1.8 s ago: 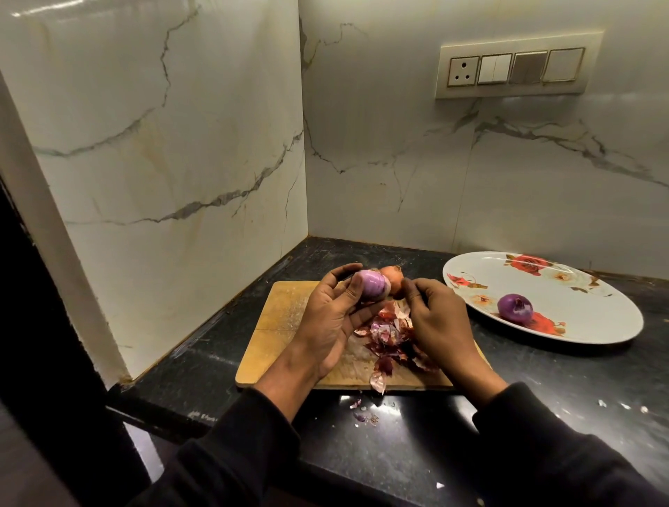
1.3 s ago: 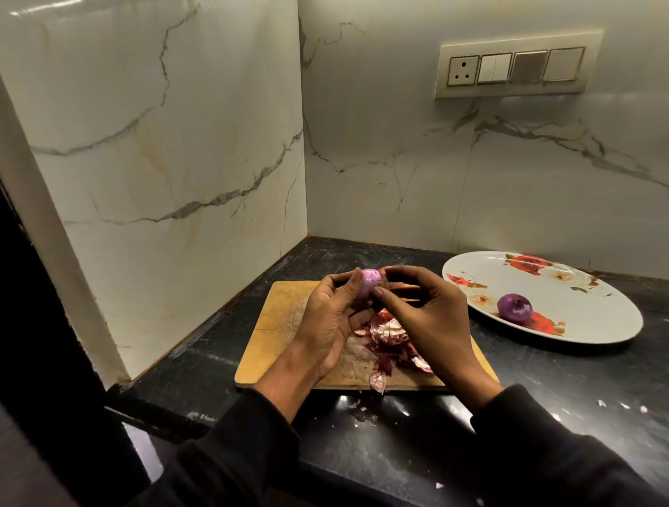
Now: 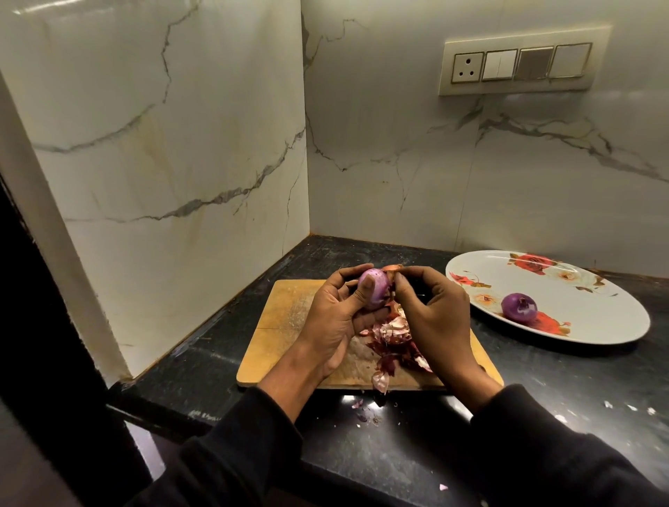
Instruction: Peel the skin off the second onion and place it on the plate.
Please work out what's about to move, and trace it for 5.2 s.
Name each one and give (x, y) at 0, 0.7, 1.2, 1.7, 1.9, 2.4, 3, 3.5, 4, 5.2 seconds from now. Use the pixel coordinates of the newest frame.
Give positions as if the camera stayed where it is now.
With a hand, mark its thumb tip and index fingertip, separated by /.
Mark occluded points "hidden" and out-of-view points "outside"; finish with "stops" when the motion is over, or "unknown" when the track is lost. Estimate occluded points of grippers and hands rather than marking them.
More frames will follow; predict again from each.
left hand: (370, 280)/(373, 268) (375, 282)/(377, 276) (367, 280)/(375, 278) (368, 278)/(379, 277) (365, 278)/(377, 275) (363, 278)/(376, 277) (364, 277)/(380, 277) (357, 275)/(365, 282) (362, 278)/(368, 284) (359, 273)/(371, 278)
right hand: (395, 277)/(392, 268) (403, 274)/(405, 276) (395, 284)/(389, 276) (405, 279)/(399, 276) (412, 290)/(399, 281) (391, 289)/(388, 276) (397, 280)/(392, 271) (389, 290)/(384, 282) (386, 292)/(384, 290) (399, 282)/(396, 276)

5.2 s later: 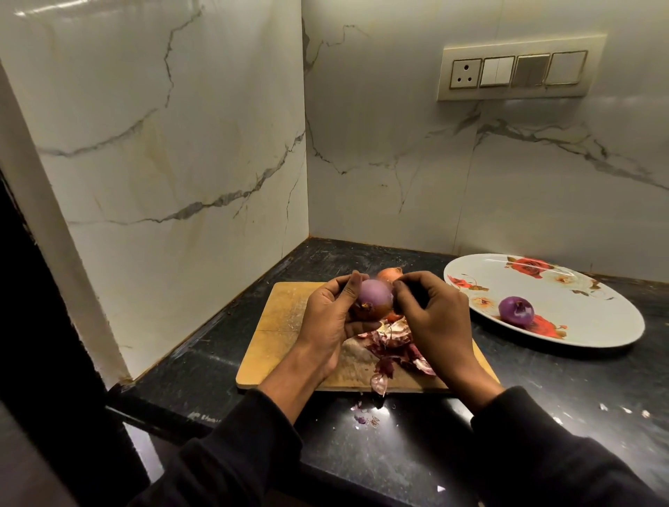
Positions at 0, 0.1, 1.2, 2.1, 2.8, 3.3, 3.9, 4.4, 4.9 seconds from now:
left hand: (358, 276)/(370, 281) (357, 275)/(371, 280) (365, 279)/(378, 280) (370, 290)/(376, 279) (370, 288)/(376, 277) (363, 284)/(375, 277) (357, 281)/(371, 275) (367, 287)/(378, 279) (351, 280)/(370, 275)
right hand: (397, 285)/(394, 279) (403, 288)/(399, 280) (406, 284)/(402, 278) (389, 295)/(390, 286) (391, 296)/(389, 287) (394, 299)/(390, 292) (384, 296)/(383, 285) (394, 306)/(388, 297) (396, 297)/(390, 290)

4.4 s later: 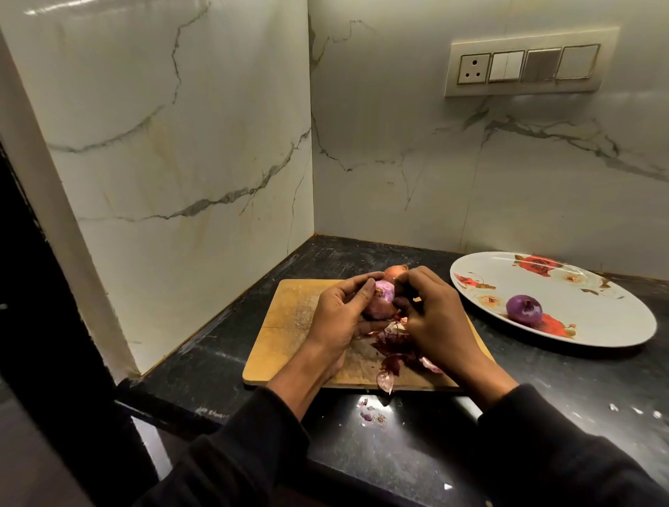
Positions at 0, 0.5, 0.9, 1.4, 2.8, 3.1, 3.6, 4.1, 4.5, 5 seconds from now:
small purple onion: (380, 299) (375, 293) (364, 287) (367, 286) (376, 285) (378, 286) (382, 287) (380, 283) (376, 282) (374, 279)
left hand: (373, 285)/(384, 277) (357, 277)/(376, 272) (349, 272)/(371, 271) (359, 272)/(373, 269) (377, 287)/(375, 266) (382, 293)/(378, 267) (383, 291)/(381, 268) (375, 284)/(376, 266) (374, 282)/(374, 264) (368, 278)/(371, 263)
right hand: (400, 304)/(394, 294) (402, 295)/(397, 287) (396, 290)/(387, 274) (398, 297)/(392, 290) (397, 289)/(394, 280) (397, 290)/(394, 286) (404, 285)/(404, 284) (401, 279)/(402, 268) (406, 277)/(405, 270) (401, 288)/(401, 272)

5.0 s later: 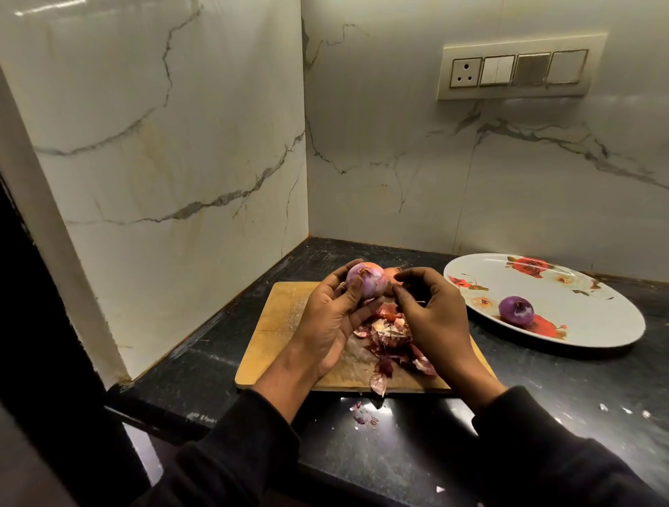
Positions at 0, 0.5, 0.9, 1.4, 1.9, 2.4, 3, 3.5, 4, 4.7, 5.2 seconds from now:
small purple onion: (367, 281) (372, 286) (372, 290) (370, 288) (374, 293) (374, 290) (377, 302) (365, 294) stops
left hand: (361, 280)/(364, 266) (366, 283)/(370, 267) (372, 289)/(373, 268) (367, 284)/(370, 267) (373, 288)/(375, 269) (361, 278)/(372, 274) (364, 280)/(382, 282) (348, 276)/(369, 279) (359, 279)/(364, 270) (369, 289)/(368, 271) (379, 300)/(366, 273)
right hand: (394, 290)/(394, 275) (390, 283)/(392, 268) (389, 290)/(389, 282) (389, 286)/(389, 272) (391, 287)/(388, 280) (389, 288)/(386, 273) (394, 297)/(389, 294) (396, 296)/(395, 295) (372, 299)/(382, 273) (386, 291)/(385, 274) (386, 292)/(384, 283)

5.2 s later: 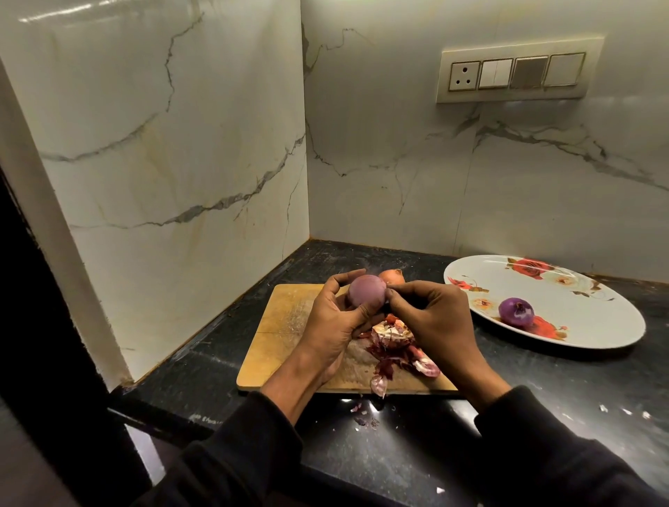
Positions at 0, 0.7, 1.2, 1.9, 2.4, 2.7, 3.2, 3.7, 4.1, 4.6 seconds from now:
left hand: (379, 302)/(366, 275) (379, 299)/(367, 274) (378, 297)/(370, 273) (372, 288)/(370, 271) (377, 299)/(368, 271) (385, 311)/(372, 276) (387, 314)/(376, 276) (378, 300)/(371, 270) (370, 290)/(369, 265) (369, 293)/(367, 270)
right hand: (387, 294)/(384, 285) (387, 291)/(388, 282) (390, 283)/(386, 273) (410, 292)/(402, 283) (384, 291)/(385, 271) (388, 289)/(384, 285) (391, 289)/(389, 283) (402, 285)/(401, 286) (412, 297)/(400, 310) (385, 290)/(385, 275)

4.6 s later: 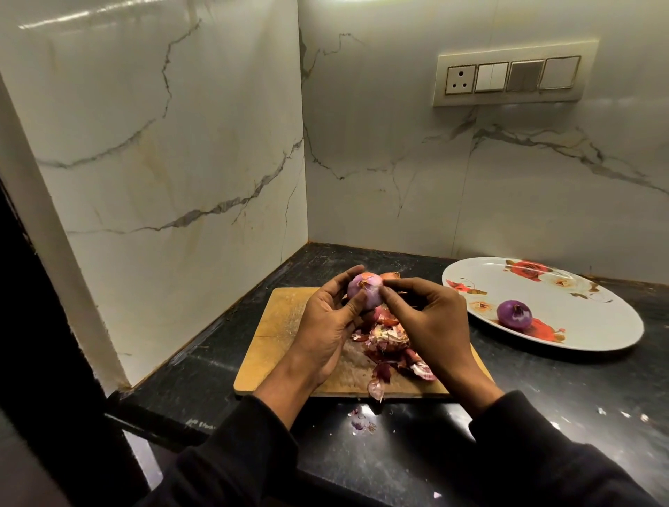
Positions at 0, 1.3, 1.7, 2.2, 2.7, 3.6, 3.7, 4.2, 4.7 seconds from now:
right hand: (382, 293)/(382, 278) (392, 289)/(393, 284) (401, 291)/(406, 293) (389, 286)/(388, 273) (384, 297)/(383, 283) (384, 301)/(382, 282) (384, 302)/(381, 287) (380, 302)/(386, 311) (394, 290)/(394, 288)

